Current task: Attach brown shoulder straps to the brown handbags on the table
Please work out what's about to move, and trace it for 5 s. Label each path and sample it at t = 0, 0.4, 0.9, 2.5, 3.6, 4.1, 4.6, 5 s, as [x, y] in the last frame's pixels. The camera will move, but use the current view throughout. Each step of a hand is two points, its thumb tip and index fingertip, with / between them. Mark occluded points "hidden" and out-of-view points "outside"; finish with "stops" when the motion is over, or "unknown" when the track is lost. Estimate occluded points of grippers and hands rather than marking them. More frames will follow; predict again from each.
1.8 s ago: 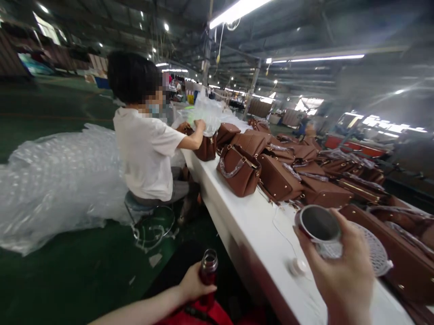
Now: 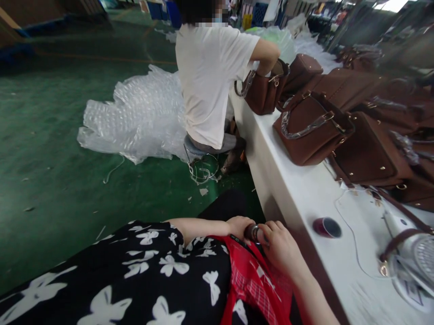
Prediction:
red thermos cup lid: [327, 227] [327, 227] [327, 227] [327, 227] [286, 233] [273, 235] [259, 236] [259, 240]
right hand: [269, 238]/[258, 230] [258, 237]/[266, 238] [262, 240]/[256, 236] unknown

